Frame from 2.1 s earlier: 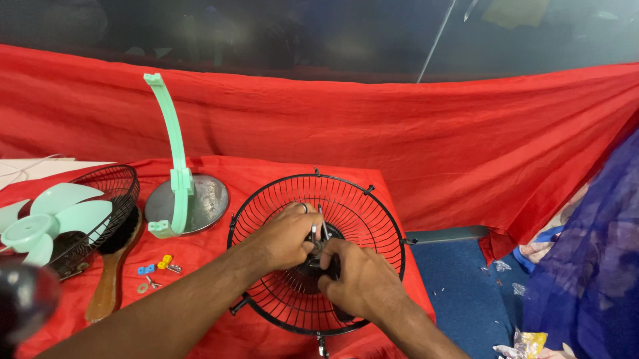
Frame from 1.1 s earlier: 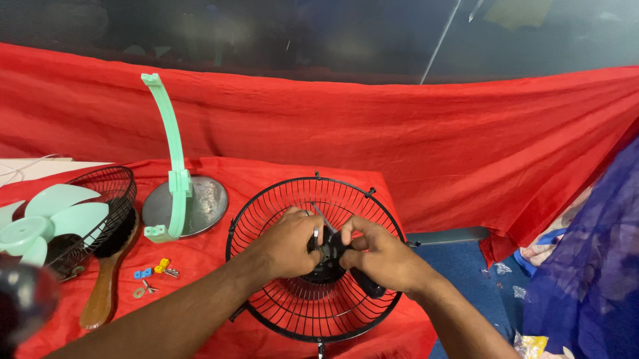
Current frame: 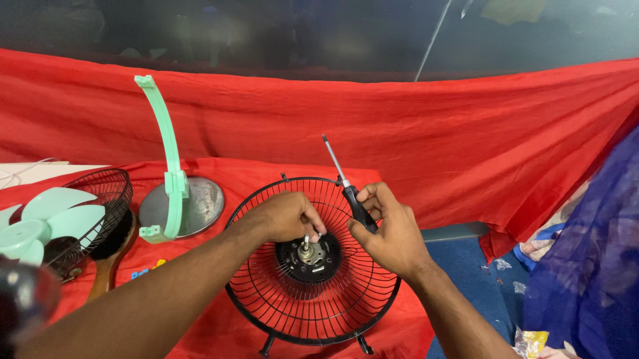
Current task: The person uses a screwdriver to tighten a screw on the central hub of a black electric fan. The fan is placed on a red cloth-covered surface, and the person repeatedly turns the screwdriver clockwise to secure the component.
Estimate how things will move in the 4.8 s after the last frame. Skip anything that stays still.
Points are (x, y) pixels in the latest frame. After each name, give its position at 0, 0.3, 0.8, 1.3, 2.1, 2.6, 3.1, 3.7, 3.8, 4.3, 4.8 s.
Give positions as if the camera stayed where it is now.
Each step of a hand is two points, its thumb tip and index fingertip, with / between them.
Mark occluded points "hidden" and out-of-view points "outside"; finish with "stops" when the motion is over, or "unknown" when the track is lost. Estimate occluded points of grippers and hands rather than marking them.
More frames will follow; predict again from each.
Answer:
black-handled screwdriver: (350, 193) (357, 195) (353, 203) (366, 175) (352, 177) (351, 178) (348, 178) (336, 194) (334, 195) (335, 186) (342, 189)
right hand: (354, 222)/(363, 201) (357, 225)/(368, 202) (357, 233)/(366, 210) (368, 176)/(391, 147) (349, 164)/(369, 112) (348, 164)/(365, 115) (348, 150)/(353, 133) (348, 147)/(332, 161) (342, 154)/(325, 169) (347, 143)/(325, 143) (330, 168)/(339, 149)

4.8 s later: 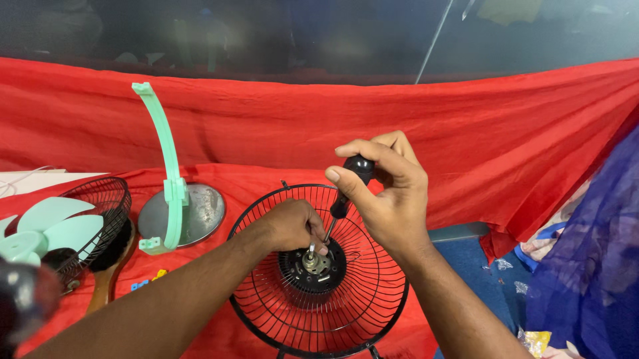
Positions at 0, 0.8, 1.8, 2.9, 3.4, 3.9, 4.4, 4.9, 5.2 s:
right hand: (332, 176)/(341, 156) (324, 180)/(325, 146) (312, 183)/(322, 144) (323, 167)/(329, 149) (338, 172)/(328, 153) (339, 154)/(342, 140) (331, 165)/(327, 145) (340, 153)/(334, 142) (328, 158)/(328, 146)

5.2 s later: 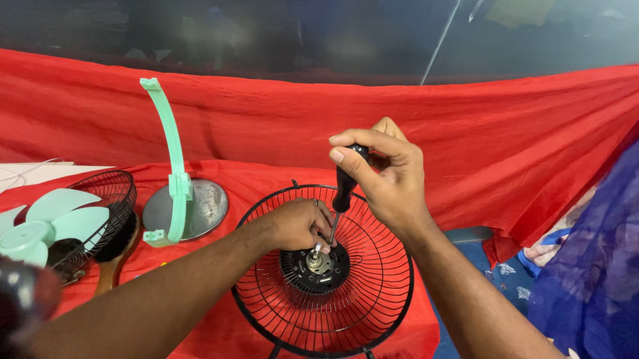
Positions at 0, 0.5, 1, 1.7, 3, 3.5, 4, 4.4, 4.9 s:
right hand: (334, 155)/(335, 144) (360, 160)/(345, 143) (342, 154)/(349, 133) (359, 163)/(343, 134) (331, 151)/(349, 125) (359, 165)/(345, 137) (328, 166)/(325, 144) (355, 169)/(338, 153) (340, 148)/(338, 129)

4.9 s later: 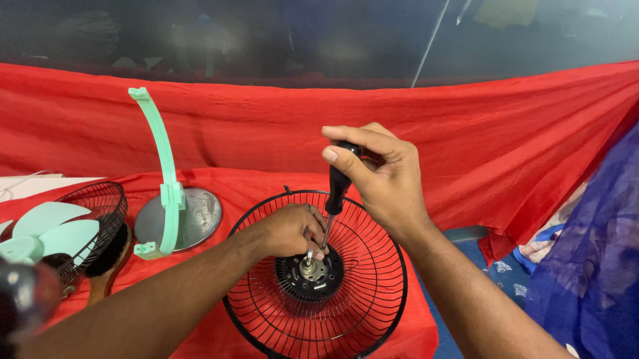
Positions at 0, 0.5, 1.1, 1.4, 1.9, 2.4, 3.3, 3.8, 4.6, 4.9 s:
black-handled screwdriver: (337, 192) (337, 200) (337, 197) (339, 199) (336, 200) (326, 207) (341, 202) (333, 199) (347, 201) (342, 199)
right hand: (330, 155)/(327, 136) (344, 170)/(329, 159) (326, 178)/(328, 136) (341, 185)/(331, 148) (324, 168)/(325, 149) (324, 185)/(308, 161) (354, 175)/(340, 145) (320, 173)/(323, 151) (355, 167)/(348, 153) (341, 169)/(344, 138)

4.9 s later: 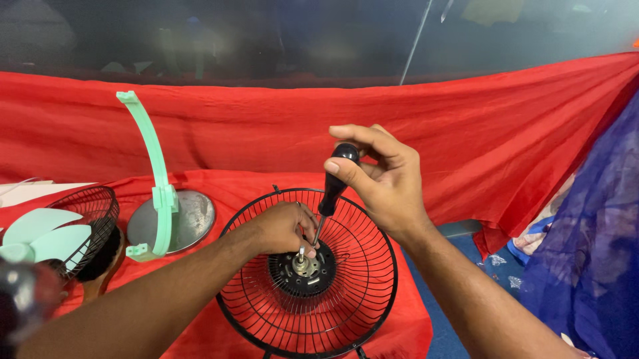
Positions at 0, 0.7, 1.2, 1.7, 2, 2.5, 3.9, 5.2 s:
right hand: (331, 165)/(333, 135) (358, 152)/(338, 145) (323, 168)/(316, 152) (341, 172)/(320, 161) (313, 165)/(310, 152) (333, 173)/(324, 159) (355, 146)/(340, 151) (354, 133)/(343, 167)

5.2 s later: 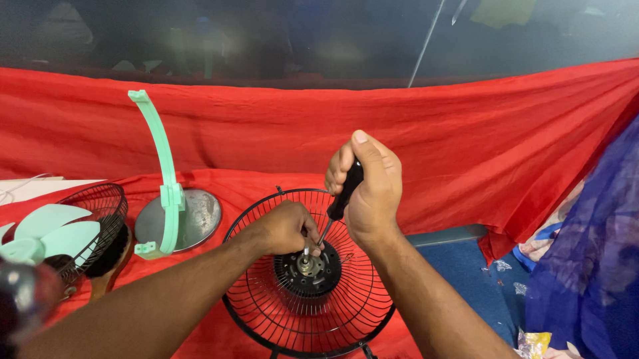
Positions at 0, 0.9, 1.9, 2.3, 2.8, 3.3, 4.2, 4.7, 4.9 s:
right hand: (361, 136)/(348, 170) (333, 182)/(333, 147) (348, 169)/(338, 153) (351, 154)/(337, 139) (345, 172)/(336, 146) (349, 156)/(339, 146) (354, 152)/(340, 139) (339, 181)/(326, 157) (358, 174)/(340, 156)

